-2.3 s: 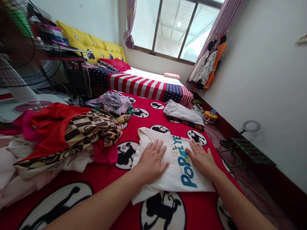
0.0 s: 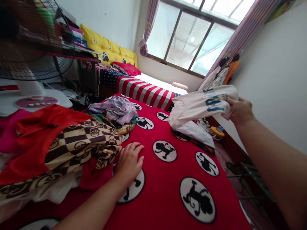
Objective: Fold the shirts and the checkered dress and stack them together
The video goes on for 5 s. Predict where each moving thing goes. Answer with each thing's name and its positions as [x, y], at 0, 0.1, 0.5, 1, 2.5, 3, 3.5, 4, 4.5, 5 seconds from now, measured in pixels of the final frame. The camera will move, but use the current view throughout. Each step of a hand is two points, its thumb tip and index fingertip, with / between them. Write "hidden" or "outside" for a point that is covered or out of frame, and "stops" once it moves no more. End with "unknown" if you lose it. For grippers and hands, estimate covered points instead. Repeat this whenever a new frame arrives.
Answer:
white Popeye T-shirt: [201, 105] [201, 111] [196, 131] [201, 137] stops
brown checkered dress with red trim: [62, 146] [62, 146] [62, 146] [62, 146] [147, 174] [133, 162] [130, 165] [150, 180] [164, 175] [165, 165]
left hand: [141, 155]/[144, 147] [140, 155]/[144, 147] [142, 155]/[145, 148] [142, 156]/[145, 151] [198, 216]/[203, 198] [167, 176]/[170, 172] [167, 176]/[170, 173] [162, 189]/[168, 168] [153, 197]/[159, 178] [150, 152]/[153, 156]
right hand: [224, 100]/[227, 96] [223, 108]/[226, 105] [195, 141]/[197, 137] [154, 178]/[156, 168] unknown

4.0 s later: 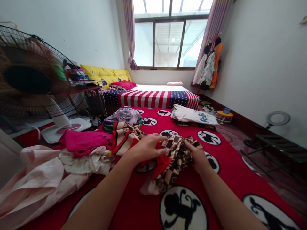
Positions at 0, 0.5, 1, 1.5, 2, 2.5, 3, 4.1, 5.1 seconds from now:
brown checkered dress with red trim: [161, 155] [170, 149] [170, 144] [170, 143] [172, 147] [173, 146] [168, 144] [157, 146] [159, 144]
left hand: [168, 152]/[169, 141] [166, 164]/[167, 152] [155, 134]/[158, 137] [161, 144]/[161, 134] [161, 150]/[165, 139] [158, 137]/[159, 142] [160, 139]/[158, 130] [134, 119]/[133, 113] [140, 123]/[138, 121]
right hand: [184, 142]/[183, 140] [205, 137]/[213, 130] [187, 149]/[185, 147] [179, 154]/[179, 146] [182, 147]/[181, 146] [186, 141]/[185, 139] [217, 134]/[209, 131] [178, 152]/[179, 145] [182, 152]/[183, 137]

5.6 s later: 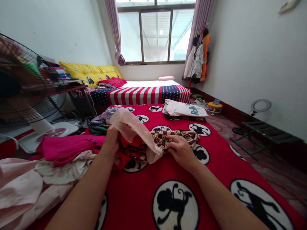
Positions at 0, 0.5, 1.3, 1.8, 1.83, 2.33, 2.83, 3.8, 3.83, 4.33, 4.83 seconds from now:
brown checkered dress with red trim: [149, 142] [156, 142] [149, 142] [161, 153] [163, 155] [167, 164] [147, 156] [169, 132] [170, 133] [166, 137] [167, 144]
left hand: [124, 122]/[123, 121] [126, 121]/[131, 121] [165, 143]/[163, 143] [150, 131]/[151, 130] [149, 132]/[150, 131] [150, 127]/[145, 124] [128, 121]/[126, 122] [84, 107]/[84, 85] [71, 105]/[70, 79] [133, 80]/[134, 77] [144, 166]/[140, 167]

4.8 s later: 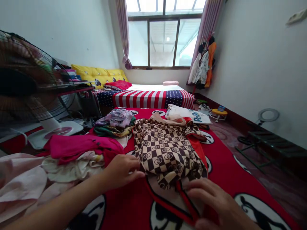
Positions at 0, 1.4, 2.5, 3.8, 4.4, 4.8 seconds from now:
brown checkered dress with red trim: [168, 150] [170, 174] [165, 182] [170, 157] [168, 156] [172, 160]
left hand: [144, 171]/[139, 171] [101, 228]/[105, 229] [122, 194]/[129, 186] [163, 148]/[161, 138] stops
right hand: [197, 219]/[186, 198] [246, 205]/[242, 206] unknown

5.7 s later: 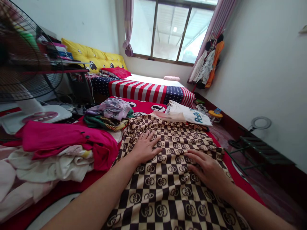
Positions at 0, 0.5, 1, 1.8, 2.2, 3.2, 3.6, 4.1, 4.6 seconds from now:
brown checkered dress with red trim: [170, 172] [169, 181] [170, 182] [167, 164] [165, 163] [172, 159] [168, 159] [164, 161] [168, 163]
left hand: [162, 148]/[161, 137] [163, 149]/[160, 137] [168, 180]/[170, 160] [162, 139]/[159, 130] [162, 138]/[160, 131] unknown
right hand: [190, 163]/[186, 153] [214, 214]/[206, 185] outside [170, 134]/[172, 129] [165, 138]/[168, 130] [166, 137]/[169, 129] [165, 137]/[168, 129] [166, 137]/[168, 130] [173, 132]/[174, 125]

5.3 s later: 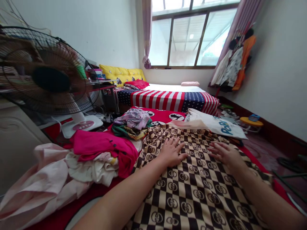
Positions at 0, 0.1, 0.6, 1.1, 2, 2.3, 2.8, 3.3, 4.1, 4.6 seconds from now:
brown checkered dress with red trim: [189, 179] [189, 180] [187, 184] [184, 185] [184, 186] [186, 188] [188, 186] [189, 195] [192, 195] [188, 201]
right hand: [215, 146]/[214, 145] [213, 152]/[212, 150] [194, 168]/[192, 161] [195, 167]/[193, 161] [195, 167]/[193, 160] [196, 167]/[193, 161] [196, 167]/[194, 161] [195, 167]/[193, 161] [163, 138]/[174, 134] unknown

